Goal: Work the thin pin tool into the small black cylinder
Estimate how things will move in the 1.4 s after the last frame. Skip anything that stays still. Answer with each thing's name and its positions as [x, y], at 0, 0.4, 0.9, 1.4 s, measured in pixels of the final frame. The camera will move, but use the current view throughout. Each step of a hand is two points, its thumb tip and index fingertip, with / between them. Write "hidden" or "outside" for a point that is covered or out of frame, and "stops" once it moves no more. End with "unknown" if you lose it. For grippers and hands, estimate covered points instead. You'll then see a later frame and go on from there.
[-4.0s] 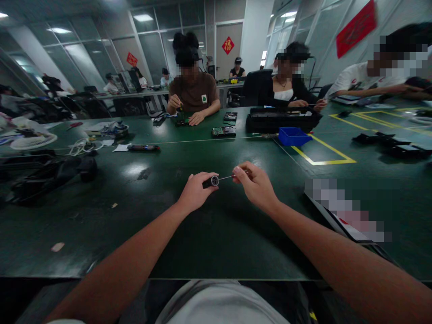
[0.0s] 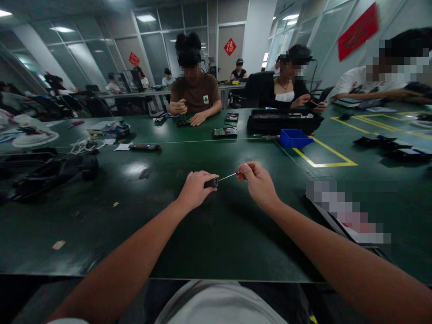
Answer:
small black cylinder: [211, 183] [210, 181] [199, 171] [214, 187]
left hand: [215, 188]/[219, 177] [214, 187]/[217, 175] [205, 168]/[206, 166] [223, 191]/[217, 185]

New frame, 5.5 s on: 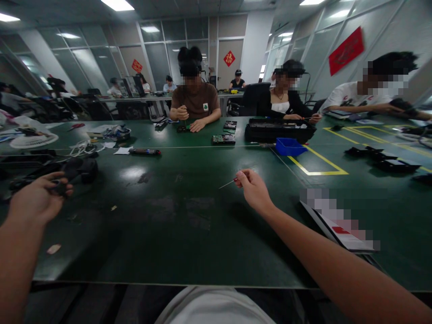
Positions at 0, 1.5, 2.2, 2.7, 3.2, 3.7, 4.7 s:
thin metal pin tool with red handle: [232, 183] [228, 181] [229, 181] [230, 182] [233, 180] [230, 182] [238, 173]
right hand: [238, 172]/[236, 178] [236, 173]/[234, 175] [237, 174]/[234, 179] [237, 174]/[234, 177] [244, 167]/[241, 173] [237, 173]/[234, 177] [248, 168]/[244, 170]

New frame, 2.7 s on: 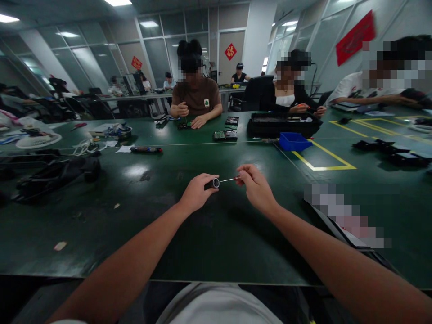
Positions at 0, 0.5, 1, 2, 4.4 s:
thin metal pin tool with red handle: [232, 179] [235, 177] [232, 178] [240, 170] [239, 171]
right hand: [240, 171]/[237, 173] [246, 163]/[244, 170] [239, 169]/[237, 174] [251, 164]/[247, 166] [250, 164]/[246, 166]

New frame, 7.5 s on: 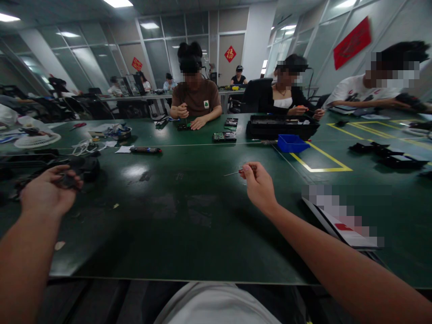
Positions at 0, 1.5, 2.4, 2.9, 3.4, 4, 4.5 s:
thin metal pin tool with red handle: [236, 173] [230, 177] [229, 179] [229, 180] [230, 176] [230, 179] [234, 180]
right hand: [245, 165]/[242, 169] [238, 171]/[235, 172] [234, 175]/[234, 178] [236, 174]/[230, 176] [241, 167]/[237, 171] [239, 169]/[236, 173] [239, 170]/[238, 175]

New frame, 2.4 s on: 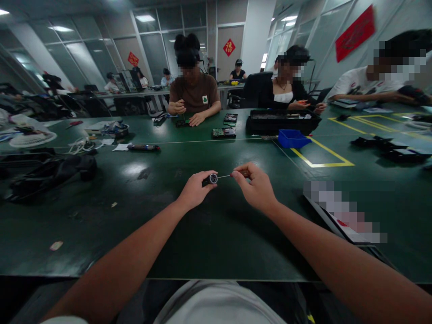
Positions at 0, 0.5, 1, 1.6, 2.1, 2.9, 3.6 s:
thin metal pin tool with red handle: [229, 176] [229, 177] [229, 172] [230, 176] [234, 177] [238, 168] [239, 168]
small black cylinder: [210, 179] [209, 180] [210, 178] [211, 184] [212, 183] [224, 184] [180, 177]
left hand: [215, 185]/[218, 174] [214, 185]/[217, 174] [214, 183]/[218, 172] [214, 188]/[219, 178] [216, 188]/[219, 178] [230, 190]/[228, 181] [189, 171]/[189, 172]
right hand: [233, 172]/[234, 175] [236, 171]/[230, 172] [241, 163]/[237, 168] [239, 166]/[236, 170] [239, 167]/[238, 172] [249, 161]/[245, 164] [250, 160]/[246, 163]

